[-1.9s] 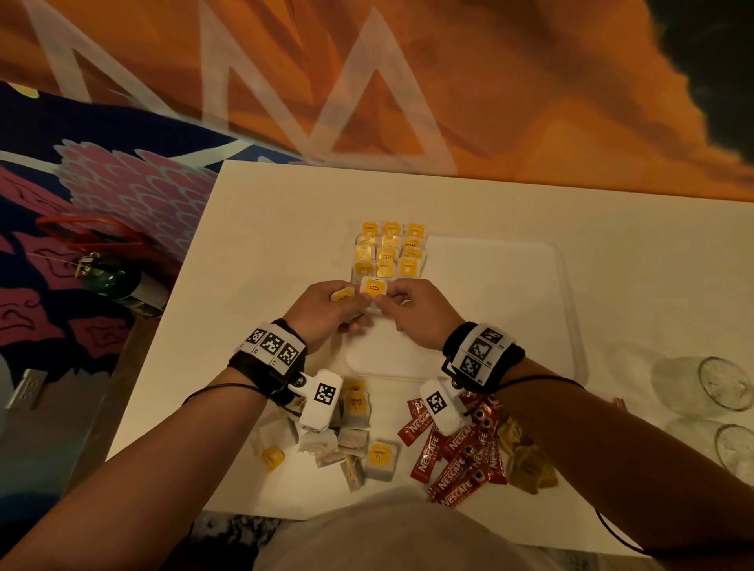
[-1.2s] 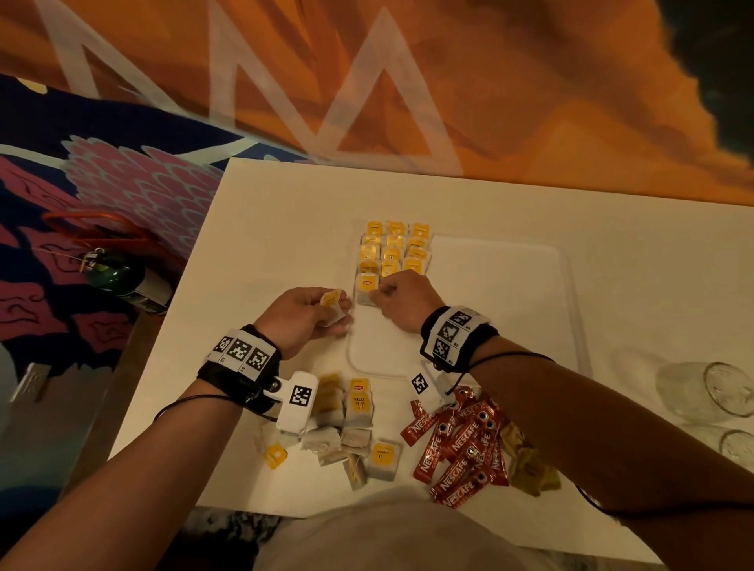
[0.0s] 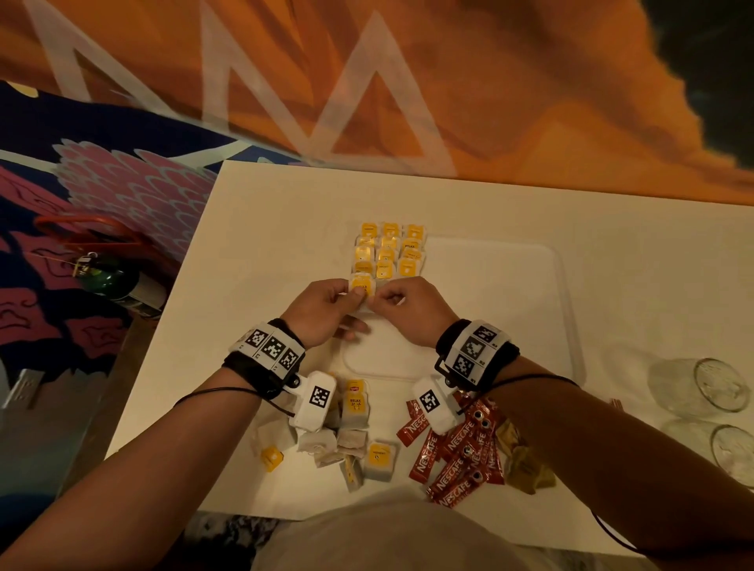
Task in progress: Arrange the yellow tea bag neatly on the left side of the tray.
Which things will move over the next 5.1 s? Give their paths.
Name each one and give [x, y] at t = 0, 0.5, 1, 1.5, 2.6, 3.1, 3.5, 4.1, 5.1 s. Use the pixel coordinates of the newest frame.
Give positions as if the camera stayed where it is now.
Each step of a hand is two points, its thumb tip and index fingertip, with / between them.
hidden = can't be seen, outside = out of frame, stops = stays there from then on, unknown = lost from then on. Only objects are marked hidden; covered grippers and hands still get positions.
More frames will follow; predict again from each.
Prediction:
yellow-tagged tea bag: [362, 288] [386, 288] stops
yellow-tagged tea bag: [379, 458] [379, 458] [379, 458] [379, 458] [385, 397] [396, 324] [392, 310] [405, 288] [407, 287]
yellow-tagged tea bag: [355, 407] [355, 407] [355, 407] [355, 407] [352, 357] [370, 316] [365, 307] [364, 310] [383, 311]
yellow-tagged tea bag: [355, 386] [355, 386] [355, 386] [355, 386] hidden hidden [369, 298] [364, 294] [366, 301]
left hand: [363, 288]/[370, 300] [350, 301]/[358, 297] [354, 299]/[352, 298] [356, 378]/[337, 372] [359, 366]/[355, 373] [384, 333]/[395, 324] [383, 317]/[386, 315] [365, 326]/[383, 309] [383, 320]/[382, 312]
right hand: [372, 299]/[375, 311] [391, 295]/[396, 307] [388, 292]/[398, 303] [364, 396]/[373, 392] [382, 401]/[383, 399] [393, 332]/[387, 325] [396, 321]/[400, 331] [416, 298]/[423, 315] [384, 324]/[390, 339]

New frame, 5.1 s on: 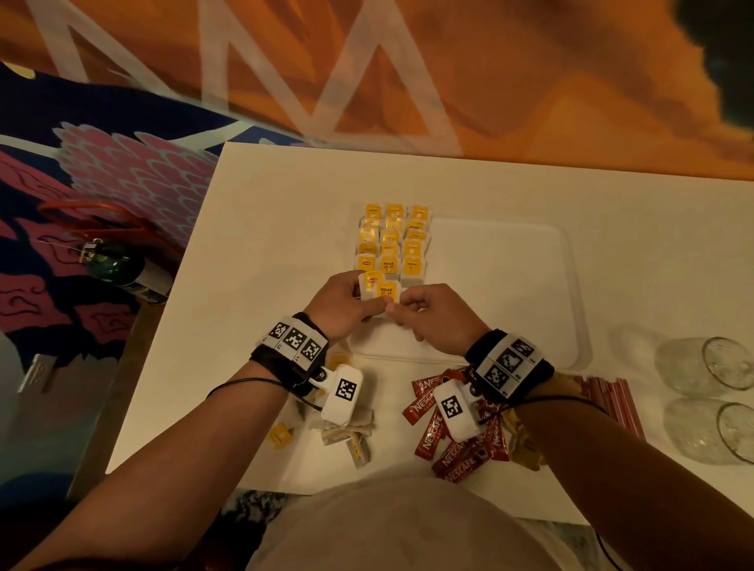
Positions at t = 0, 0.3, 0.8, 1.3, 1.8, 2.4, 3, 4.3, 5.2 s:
yellow-tagged tea bag: [388, 292] [387, 300] [368, 288] [364, 277] stops
yellow-tagged tea bag: [371, 283] [365, 282] [331, 285] [333, 286] [364, 290] [393, 300] [385, 300] [388, 278] [389, 275]
left hand: [388, 301]/[387, 293] [375, 292]/[379, 292] [329, 289]/[334, 296] [331, 294]/[341, 292] [354, 296]/[364, 291] [367, 298]/[370, 292] [384, 306]/[368, 308] [353, 298]/[357, 297] [337, 431]/[345, 368]
right hand: [390, 304]/[395, 319] [388, 311]/[394, 319] [378, 290]/[396, 308] [364, 283]/[380, 302] [374, 301]/[379, 315] [404, 292]/[415, 302] [392, 303]/[391, 298] [394, 284]/[405, 298] [352, 455]/[363, 402]

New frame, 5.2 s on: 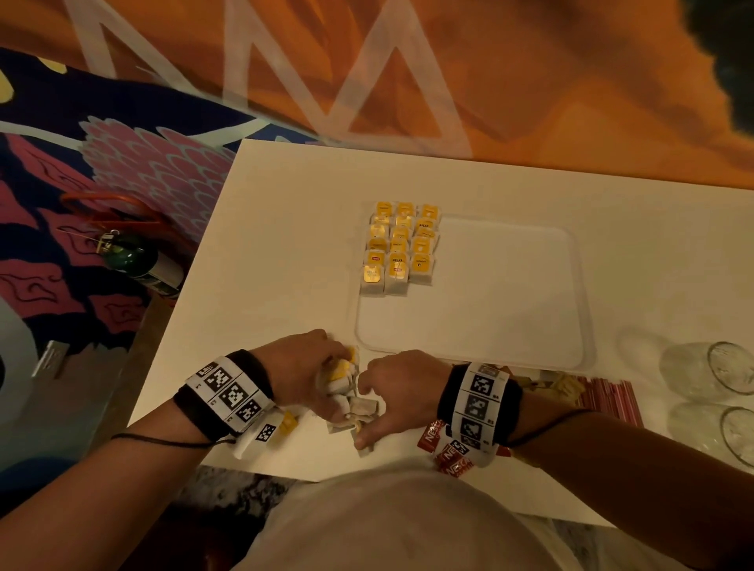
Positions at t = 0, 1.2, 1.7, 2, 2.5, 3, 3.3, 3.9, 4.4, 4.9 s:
yellow-tagged tea bag: hidden [402, 338] [399, 307] [412, 300] [420, 308] [427, 288] [421, 280] [421, 271] stops
yellow-tagged tea bag: hidden hidden hidden [395, 298] [396, 298] [384, 289] [387, 283] [394, 286] [398, 286] [387, 294]
yellow-tagged tea bag: hidden hidden hidden [371, 296] [371, 296] [358, 290] [361, 284] [362, 283] [365, 286] [355, 292]
yellow-tagged tea bag: [362, 439] [377, 415] stops
left hand: [343, 418]/[352, 360] [361, 331]/[351, 338] [388, 289]/[404, 297] [400, 310]/[411, 300] [398, 309]/[409, 307] [390, 301]/[394, 302] [392, 298]/[396, 295] [390, 287]/[397, 289] [394, 289]/[394, 290] [381, 300]/[385, 301]
right hand: [356, 442]/[368, 393] [400, 340]/[402, 340] [399, 302]/[396, 303] [412, 302]/[401, 291] [414, 313]/[415, 322] [430, 292]/[442, 303] [423, 282]/[426, 276] [424, 273]/[433, 259] [402, 286]/[404, 297] [390, 301]/[391, 309]

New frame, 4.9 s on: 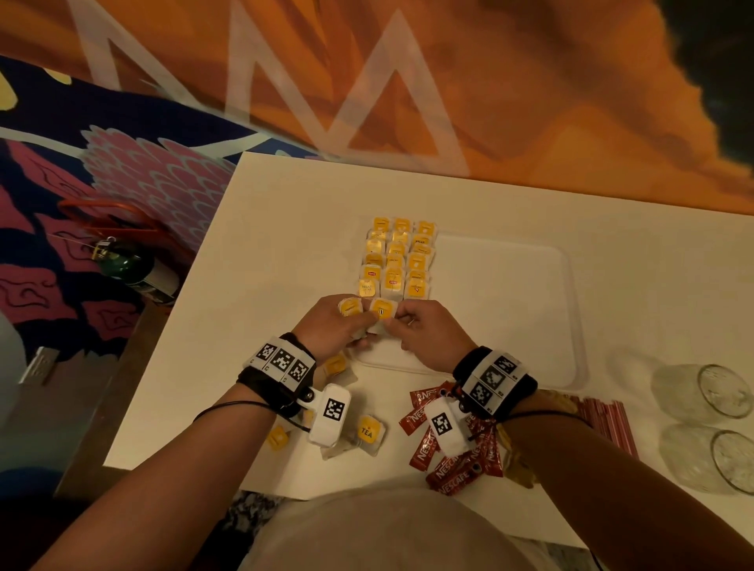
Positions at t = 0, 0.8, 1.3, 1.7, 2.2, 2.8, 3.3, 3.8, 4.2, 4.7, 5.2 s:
yellow-tagged tea bag: [382, 311] [362, 303] [368, 289] stops
yellow-tagged tea bag: hidden [333, 311] [354, 312] [369, 316] [385, 323] [387, 303] stops
yellow-tagged tea bag: hidden [314, 306] [328, 307] [343, 304] [342, 307] [342, 310] [355, 315] [373, 319] [390, 315] [407, 316] [414, 303]
yellow-tagged tea bag: [350, 307] hidden hidden hidden hidden [337, 299] [347, 303] [359, 300] [361, 308] [370, 310] [364, 315]
left hand: [376, 316]/[380, 317] [338, 322]/[342, 303] [350, 323]/[356, 309] [363, 323]/[368, 302] [352, 328]/[361, 304] [349, 335]/[358, 304] [361, 337]/[372, 309] [366, 306]/[382, 304] [386, 315]/[389, 312] [386, 325]/[395, 314] [373, 332]/[385, 315]
right hand: [385, 317]/[386, 324] [370, 309]/[377, 317] [368, 300]/[370, 318] [377, 317]/[377, 320] [389, 325]/[395, 337] [391, 306]/[397, 308] [380, 308]/[386, 311] [378, 329]/[385, 332] [393, 327]/[401, 331] [411, 325]/[415, 334] [419, 312]/[427, 321]

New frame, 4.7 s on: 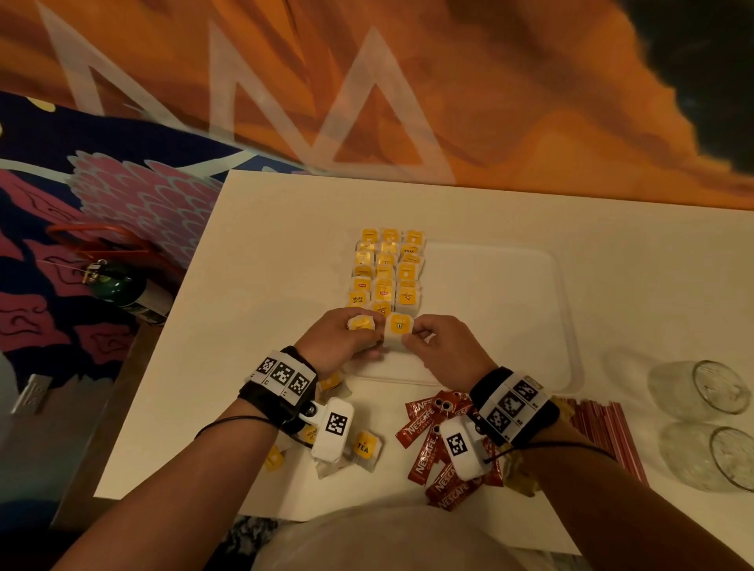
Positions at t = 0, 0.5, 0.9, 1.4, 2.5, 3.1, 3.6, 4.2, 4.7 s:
yellow-tagged tea bag: [398, 327] [405, 313] [404, 311] stops
yellow-tagged tea bag: [360, 323] [355, 328] [367, 332] [377, 334] [405, 328] [402, 325] [397, 331] stops
yellow-tagged tea bag: [365, 447] [365, 447] [365, 447] [365, 447] [365, 447] [365, 447] [365, 447] [370, 426] [365, 391]
left hand: [377, 337]/[386, 325] [365, 345]/[377, 327] [372, 343]/[385, 335] [375, 336]/[390, 340] [370, 329]/[376, 322] [366, 333]/[368, 327] [331, 373]/[305, 340] [334, 397]/[339, 378] [325, 389]/[314, 385]
right hand: [403, 335]/[407, 345] [411, 322]/[419, 331] [409, 315]/[420, 307] [398, 332]/[396, 338] [407, 333]/[426, 350] [400, 327]/[418, 328] [359, 421]/[373, 416] [366, 429]/[373, 427] [359, 396]/[358, 390]

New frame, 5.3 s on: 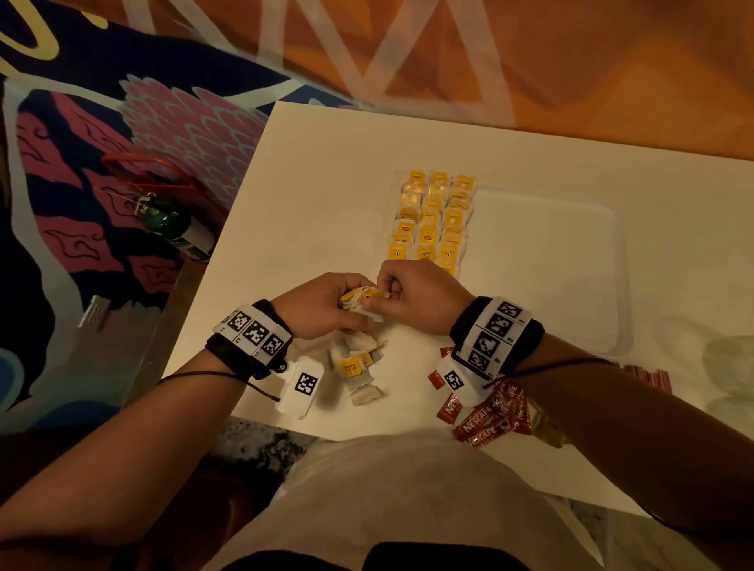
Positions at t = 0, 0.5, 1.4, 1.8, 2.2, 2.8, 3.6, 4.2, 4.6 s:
yellow-tagged tea bag: [352, 300] [329, 304] [338, 304] [368, 289] [376, 282] [388, 270] [381, 270] [391, 298] [391, 301]
yellow-tagged tea bag: [352, 370] [352, 370] [368, 353] [405, 300] [418, 294] [413, 281] [426, 288] [430, 284] [429, 281]
left hand: [372, 327]/[378, 303] [325, 313]/[348, 314] [344, 313]/[356, 311] [368, 302]/[390, 292] [417, 298]/[424, 292] [416, 291]/[422, 267] [404, 274]/[412, 268] [407, 286]/[418, 282] [422, 292]/[415, 299]
right hand: [364, 302]/[386, 297] [357, 387]/[357, 325] [373, 357]/[368, 352] [380, 319]/[377, 296] [394, 320]/[395, 290] [424, 279]/[423, 274] [434, 281]/[432, 289] [439, 270]/[436, 277] [438, 269]/[444, 278]

